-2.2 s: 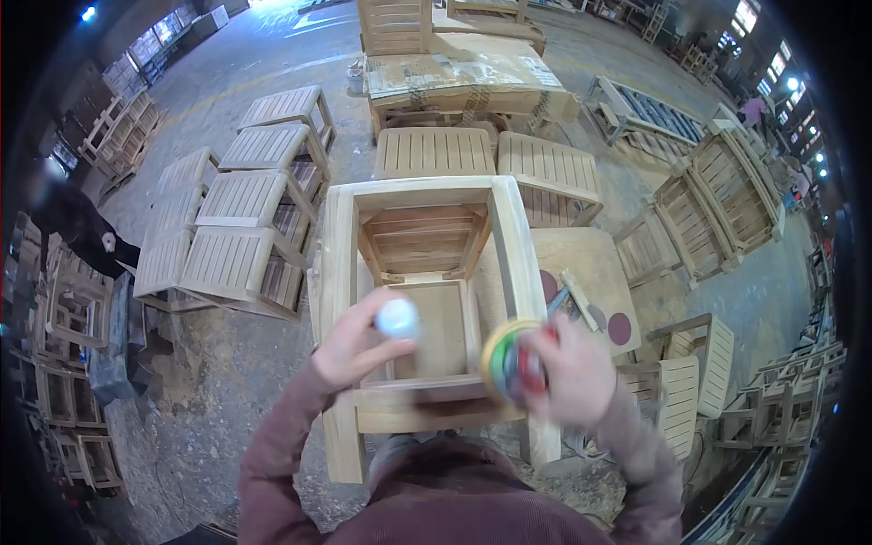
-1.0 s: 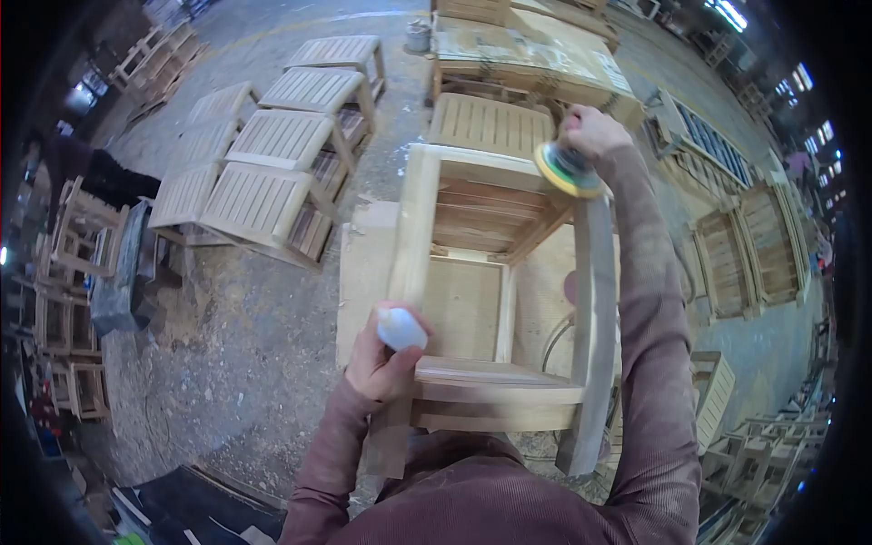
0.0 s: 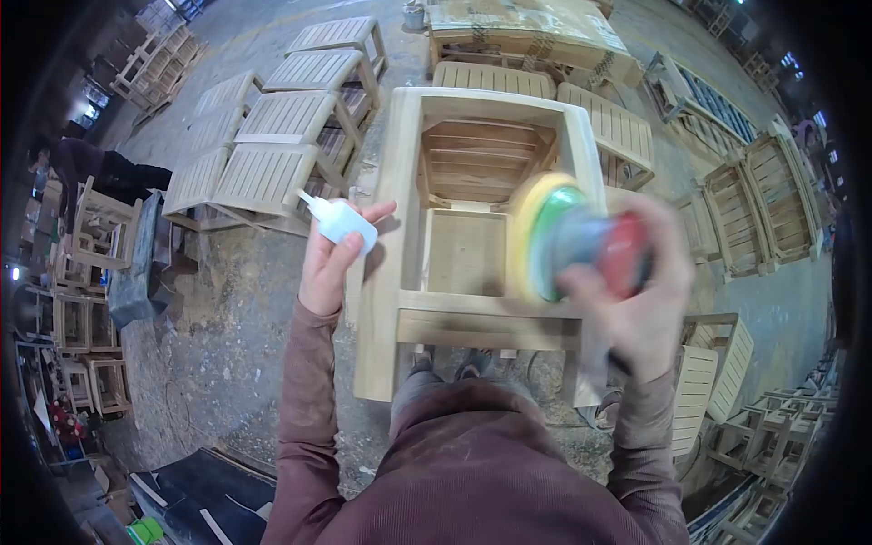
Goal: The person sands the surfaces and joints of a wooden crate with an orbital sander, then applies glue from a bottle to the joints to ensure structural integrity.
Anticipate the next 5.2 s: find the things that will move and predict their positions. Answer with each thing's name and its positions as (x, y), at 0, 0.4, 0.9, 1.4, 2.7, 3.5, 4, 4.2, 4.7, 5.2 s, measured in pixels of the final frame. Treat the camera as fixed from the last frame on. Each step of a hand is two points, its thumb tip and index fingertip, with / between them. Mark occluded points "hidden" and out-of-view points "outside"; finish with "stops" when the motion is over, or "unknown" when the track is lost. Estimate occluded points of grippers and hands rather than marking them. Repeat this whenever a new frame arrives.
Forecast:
orbital sander with red top and yellow-green pad: (579, 248) hidden hidden hidden (525, 274) (424, 276) (414, 280) (416, 271) (428, 236) (545, 278)
small white glue bottle: (343, 225) (562, 151) (486, 198) (466, 205) (491, 192) (385, 161) (355, 182) (353, 188) (365, 178) (384, 178)
left hand: (353, 232)/(358, 207) (421, 240)/(407, 208) (443, 237)/(408, 211) (434, 237)/(400, 211) (421, 237)/(400, 208) (353, 193)/(333, 191) (350, 185)/(336, 189) (351, 187)/(335, 194) (350, 190)/(334, 195) (331, 202)/(321, 197)
right hand: (583, 275)/(613, 216) (566, 254)/(573, 245) (515, 227)/(519, 214) (521, 235)/(525, 221) (531, 271)/(535, 252) (419, 275)/(412, 271) (404, 285)/(399, 280) (409, 271)/(404, 267) (434, 232)/(425, 217) (552, 282)/(552, 258)

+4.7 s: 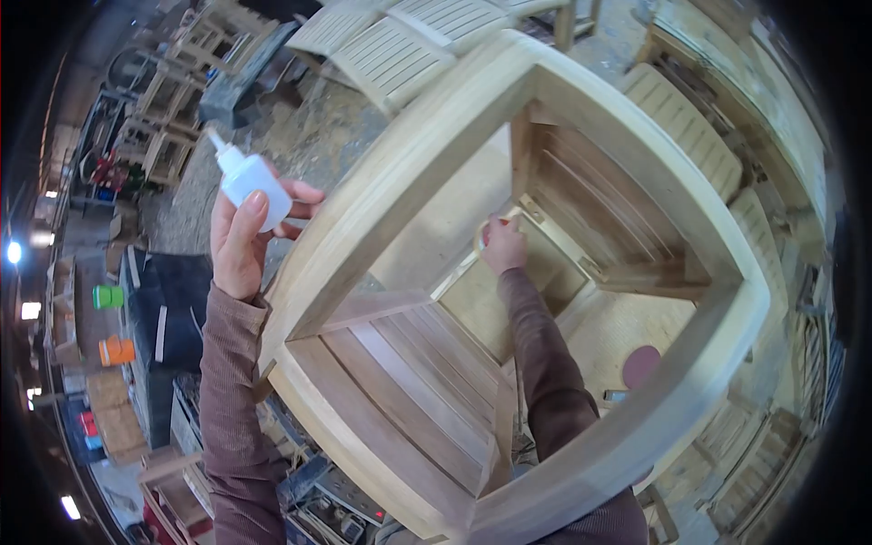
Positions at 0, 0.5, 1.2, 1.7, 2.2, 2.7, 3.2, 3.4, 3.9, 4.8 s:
orbital sander with red top and yellow-green pad: (493, 233) (562, 379) (582, 398) stops
small white glue bottle: (253, 188) (249, 188) outside (607, 508) (604, 460) (613, 454) (618, 462) stops
slatted wooden crate-like table: (504, 293) (504, 293) (504, 293) (504, 293) (498, 302) (430, 220) (407, 194) (415, 213) (537, 230) (501, 255)
left hand: (253, 188)/(273, 167) (253, 180)/(267, 156) outside (613, 533)/(688, 521) (586, 498)/(656, 360) (264, 152)/(329, 62) (246, 51)/(290, 47) (201, 61)/(264, 44) (249, 125)/(299, 108) outside
right hand: (491, 241)/(494, 217) (552, 403)/(576, 383) (577, 431)/(610, 413) (608, 527)/(639, 522) (601, 465)/(618, 464) (595, 468)/(607, 470) (546, 318)/(519, 303) (586, 360)/(561, 333) (616, 490)/(633, 446) outside

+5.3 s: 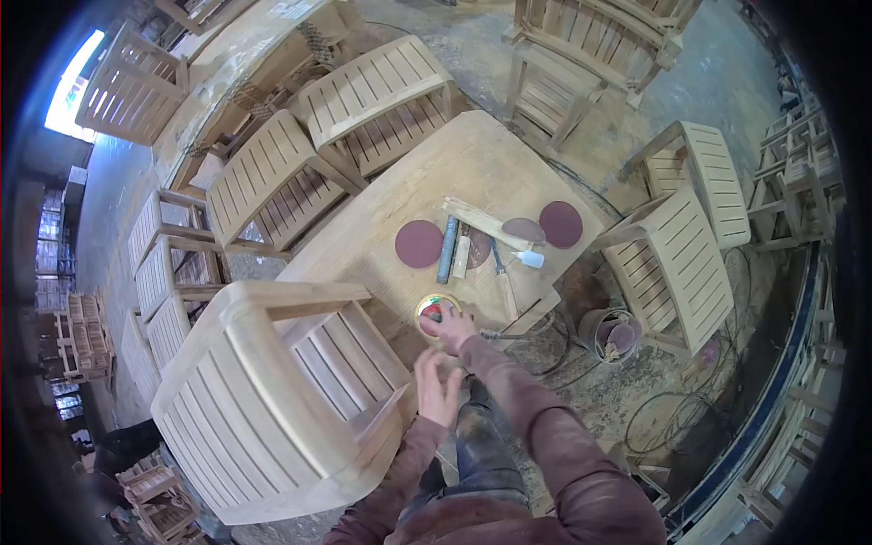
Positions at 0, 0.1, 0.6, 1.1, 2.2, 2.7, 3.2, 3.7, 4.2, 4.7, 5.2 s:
orbital sander with red top and yellow-green pad: (436, 313) (436, 310) (556, 436) (557, 434) (194, 318) (161, 396) (177, 341) (191, 304) (175, 327) (152, 386) (158, 399)
small white glue bottle: (531, 259) (531, 259) (534, 260) (527, 291) (191, 516) stops
left hand: (462, 375)/(451, 357) (454, 345)/(442, 329) (538, 250)/(531, 262) (539, 291)/(527, 286) (189, 510)/(188, 511) stops
right hand: (440, 335)/(427, 315) (433, 329)/(424, 313) (560, 447)/(573, 425) (559, 455)/(583, 437) (144, 344)/(144, 321) (131, 415)/(123, 394) (137, 362)/(130, 336) (141, 326)/(139, 298) (133, 353)/(129, 328) (125, 407)/(117, 389) (130, 424)/(124, 405)

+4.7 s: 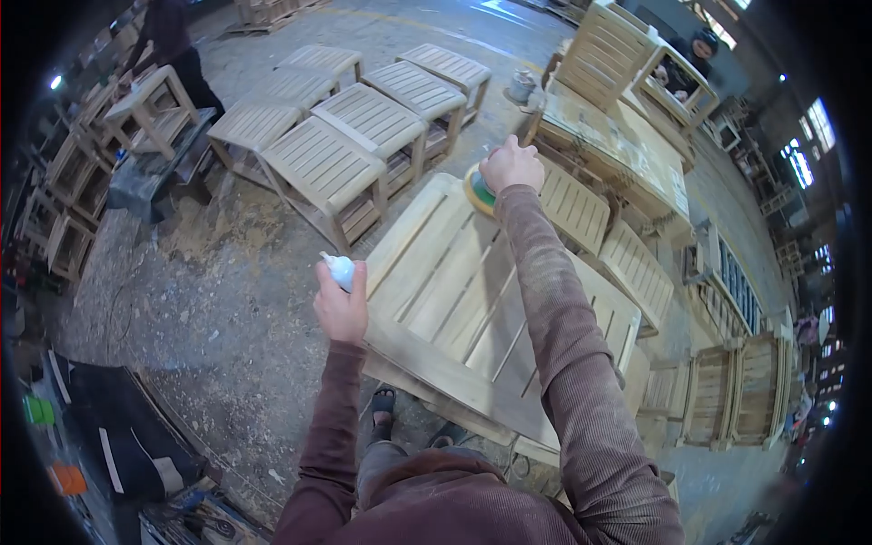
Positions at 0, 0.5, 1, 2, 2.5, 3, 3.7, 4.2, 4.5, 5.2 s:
orbital sander with red top and yellow-green pad: (485, 185) (466, 192) (474, 194) (594, 256) (466, 181) (465, 184) (591, 267) (559, 249) (459, 205) (564, 253)
small white glue bottle: (341, 271) (337, 270) (337, 271) (341, 272) (337, 268) (337, 268) (327, 264) (322, 295) stops
left hand: (362, 264)/(339, 266) (358, 264)/(333, 264) (357, 263)/(329, 262) (360, 265)/(334, 263) (354, 262)/(333, 265) (356, 261)/(332, 261) (343, 259)/(328, 257) (340, 289)/(329, 290) stops
right hand: (494, 160)/(512, 149) (467, 159)/(482, 149) (479, 166)/(490, 159) (605, 229)/(621, 227) (470, 154)/(494, 143) (471, 157)/(493, 148) (608, 245)/(625, 238) (574, 233)/(578, 226) (466, 178)/(492, 162) (576, 235)/(595, 226)

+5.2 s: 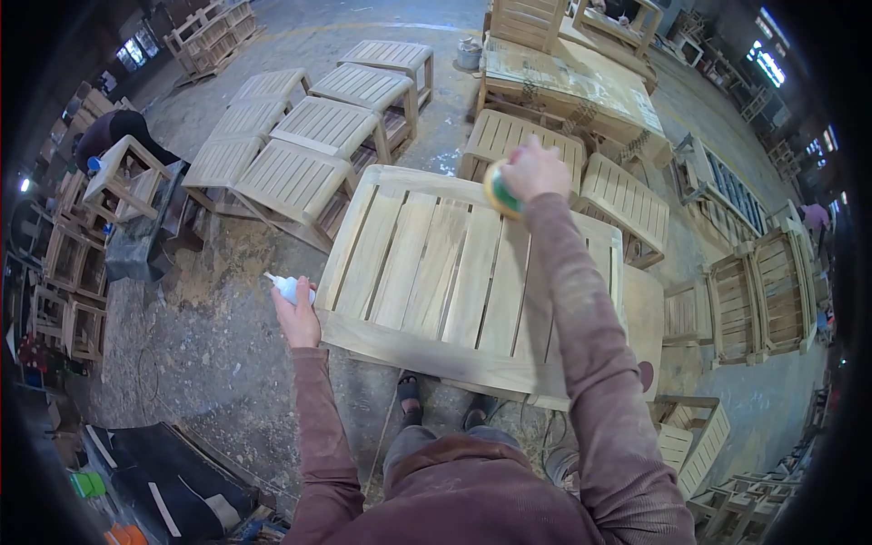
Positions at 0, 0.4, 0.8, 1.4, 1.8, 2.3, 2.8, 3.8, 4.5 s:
orbital sander with red top and yellow-green pad: (505, 187) (603, 222) (414, 186) (616, 219) (610, 231) (599, 363) (402, 339) (595, 390) (360, 361)
right hand: (511, 165)/(531, 152) (612, 195)/(620, 193) (415, 163)/(436, 144) (623, 198)/(636, 190) (618, 214)/(631, 206) (607, 355)/(621, 333) (402, 321)/(419, 299) (608, 373)/(629, 363) (358, 351)/(371, 330)

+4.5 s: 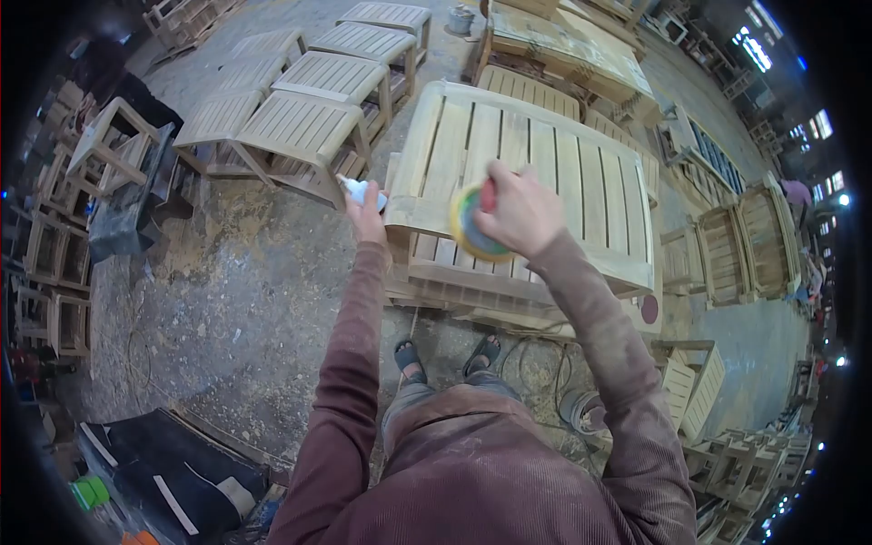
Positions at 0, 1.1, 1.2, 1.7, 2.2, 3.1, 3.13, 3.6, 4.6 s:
orbital sander with red top and yellow-green pad: (482, 218) (566, 232) (566, 232) (564, 234) (564, 232) (492, 225) (468, 221) (371, 178) (388, 162)
small white glue bottle: (362, 192) (383, 194) (386, 192) (390, 195) (393, 183) (359, 200) stops
left hand: (368, 183)/(361, 182) (381, 211)/(394, 184) (381, 209)/(394, 182) (379, 204)/(397, 185) (386, 195)/(404, 182) (374, 205)/(364, 192) (373, 202)/(364, 193) (359, 202)/(359, 198) (357, 203)/(356, 198)
right hand: (484, 204)/(494, 184) (569, 225)/(594, 197) (567, 226)/(592, 198) (566, 225)/(591, 197) (565, 223)/(593, 196) (499, 225)/(504, 185) (475, 221)/(480, 182) (368, 147)/(375, 133) (384, 143)/(394, 130)

